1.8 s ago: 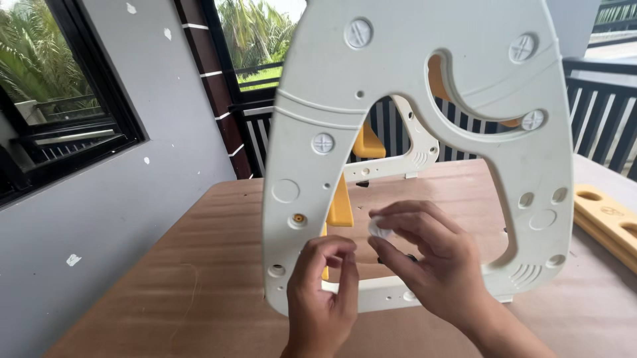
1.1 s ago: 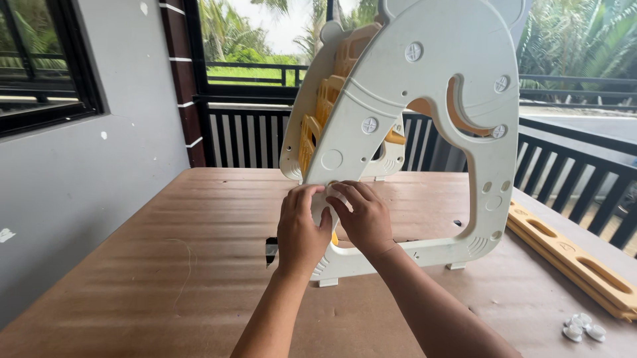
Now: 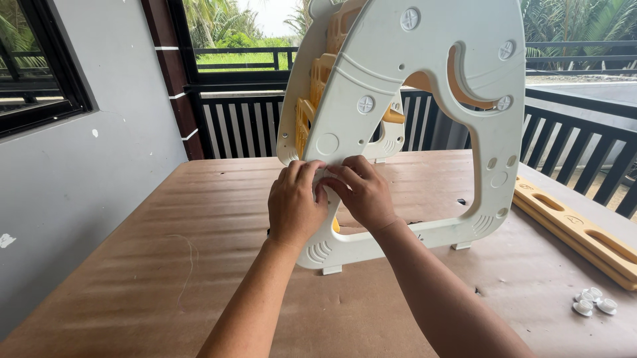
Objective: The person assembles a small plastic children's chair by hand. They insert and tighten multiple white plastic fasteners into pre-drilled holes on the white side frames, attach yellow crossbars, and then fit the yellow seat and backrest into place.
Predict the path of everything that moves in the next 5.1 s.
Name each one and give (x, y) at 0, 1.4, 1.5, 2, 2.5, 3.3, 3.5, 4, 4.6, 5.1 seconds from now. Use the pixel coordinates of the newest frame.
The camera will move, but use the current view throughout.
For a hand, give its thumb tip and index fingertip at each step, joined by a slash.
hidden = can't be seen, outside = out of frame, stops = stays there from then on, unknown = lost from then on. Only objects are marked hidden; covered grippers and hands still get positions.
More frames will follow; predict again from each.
left hand: (320, 186)/(321, 166) (326, 176)/(315, 163) (323, 175)/(314, 165) (322, 171)/(313, 169) (325, 173)/(315, 170) (323, 172)/(314, 170) (323, 176)/(314, 174) (322, 176)/(323, 164) (325, 174)/(307, 135) (325, 177)/(319, 139)
right hand: (327, 182)/(332, 169) (348, 194)/(330, 172) (345, 194)/(333, 183) (343, 193)/(330, 176) (347, 193)/(332, 171) (346, 202)/(334, 176) (348, 201)/(334, 170) (352, 188)/(336, 167) (352, 185)/(335, 168) (348, 191)/(332, 172)

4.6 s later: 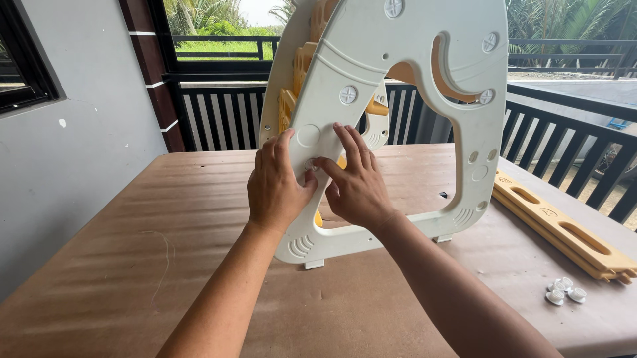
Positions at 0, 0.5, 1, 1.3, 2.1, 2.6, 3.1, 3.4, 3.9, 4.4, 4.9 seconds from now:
white and yellow plastic chair frame: (383, 111) (383, 118) (377, 116) (376, 112) (379, 115) (387, 92) (365, 89) (347, 87) (338, 114) (345, 113) (329, 109)
left hand: (309, 171)/(289, 129) (308, 173)/(302, 134) (309, 173)/(292, 134) (309, 170)/(291, 134) (309, 169)/(297, 136) (301, 168)/(274, 134) (312, 166)/(296, 144) (371, 162)/(347, 138) (299, 145)/(284, 126) (193, 173)/(180, 159) (256, 215)/(237, 187)
right hand: (336, 182)/(318, 165) (332, 188)/(316, 168) (327, 187)/(312, 166) (320, 173)/(304, 163) (322, 170)/(300, 150) (365, 153)/(382, 116) (360, 13)/(368, 21) outside (478, 27)/(452, 36) (451, 164)/(462, 112) (463, 120)/(467, 90)

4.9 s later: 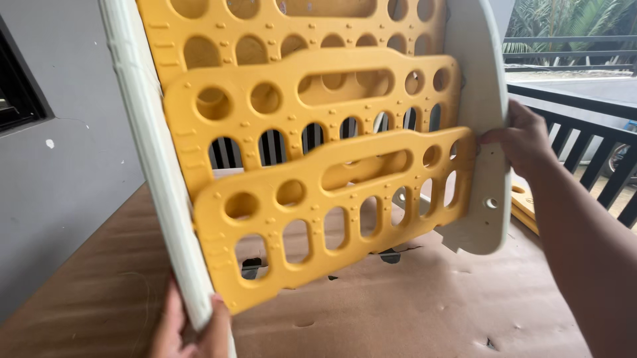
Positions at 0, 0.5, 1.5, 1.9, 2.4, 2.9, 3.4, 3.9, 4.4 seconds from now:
white and yellow plastic chair frame: (318, 144) (299, 153) (321, 131) (313, 132) (295, 154) (460, 267) stops
white plastic screw fastener: hidden hidden hidden hidden hidden outside outside outside (448, 267)
left hand: (231, 279)/(205, 247) (234, 313)/(215, 284) (224, 203)/(171, 163) (223, 193)/(155, 162) (217, 233)/(169, 211) outside outside/(620, 352) outside/(624, 353) (434, 280)/(428, 271)
right hand: (482, 140)/(485, 104) (414, 182)/(430, 155) (435, 213)/(436, 197) (452, 212)/(456, 182) (436, 248)/(444, 204) outside/(636, 351) outside/(632, 353) outside/(627, 351) (455, 276)/(455, 266)

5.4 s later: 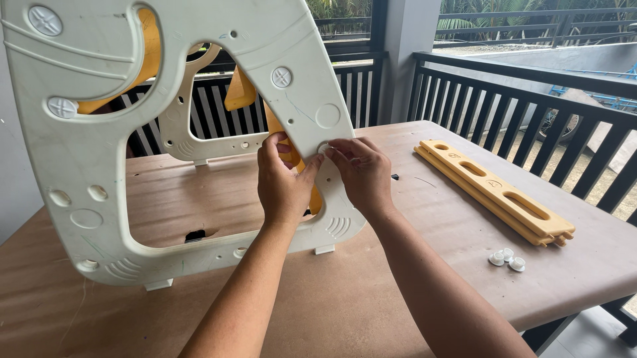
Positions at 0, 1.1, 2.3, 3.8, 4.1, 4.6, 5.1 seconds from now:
white and yellow plastic chair frame: (189, 119) (188, 121) (172, 134) (171, 120) (175, 121) (170, 126) (161, 122)
white plastic screw fastener: (324, 149) (325, 154) (310, 170) (313, 153) (313, 155) (309, 160) (308, 159)
left hand: (322, 156)/(286, 136) (328, 152)/(285, 139) (303, 205)/(289, 168) (298, 212)/(296, 154) (299, 216)/(301, 159) (298, 213)/(298, 157) (301, 208)/(301, 154)
right hand: (330, 153)/(330, 144) (324, 164)/(329, 152) (305, 176)/(320, 166) (328, 186)/(315, 158) (329, 190)/(317, 157) (320, 202)/(303, 171) (325, 197)/(308, 163)

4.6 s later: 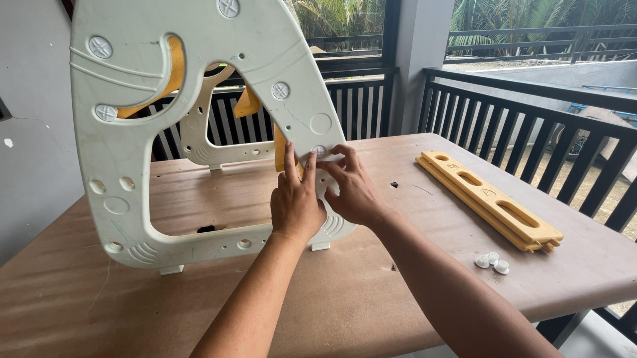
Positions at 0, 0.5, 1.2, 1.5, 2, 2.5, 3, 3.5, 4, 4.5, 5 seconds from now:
white and yellow plastic chair frame: (209, 121) (200, 118) (200, 115) (200, 124) (193, 126) (196, 124) (195, 129) (193, 129) (192, 118) (198, 134) (267, 107)
left hand: (309, 200)/(310, 151) (312, 196)/(312, 148) (304, 188)/(310, 148) (314, 158)/(303, 115) (325, 147)/(332, 110) (316, 149)/(321, 108) (318, 143)/(326, 125) (305, 141)/(296, 120) (344, 142)/(271, 119) (334, 134)/(242, 114) (158, 155)/(120, 105)
right hand: (328, 190)/(315, 163) (333, 187)/(319, 157) (336, 184)/(320, 157) (337, 173)/(323, 146) (337, 168)/(324, 146) (342, 175)/(325, 147) (338, 172)/(328, 141) (345, 181)/(329, 158) (308, 101)/(303, 101) (292, 87)/(289, 88) (270, 126)/(257, 119)

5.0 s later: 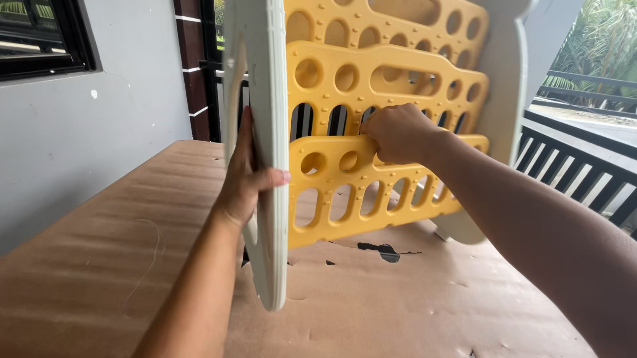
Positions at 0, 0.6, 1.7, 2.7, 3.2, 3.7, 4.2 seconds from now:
white and yellow plastic chair frame: (368, 124) (391, 126) (358, 126) (358, 126) (358, 126) (382, 130) (380, 144)
yellow slotted crossbar: hidden hidden (636, 285) outside (459, 261) (364, 246) (360, 232)
left hand: (286, 175)/(251, 106) (248, 98)/(248, 96) (416, 307)/(414, 279) (562, 331)/(566, 327) (348, 299)/(325, 260) (238, 253)/(209, 235) (229, 243)/(219, 217)
right hand: (387, 155)/(372, 143) (351, 150)/(337, 136) (631, 329)/outside outside outside/(630, 289) (468, 305)/(466, 236) (465, 281)/(463, 216)

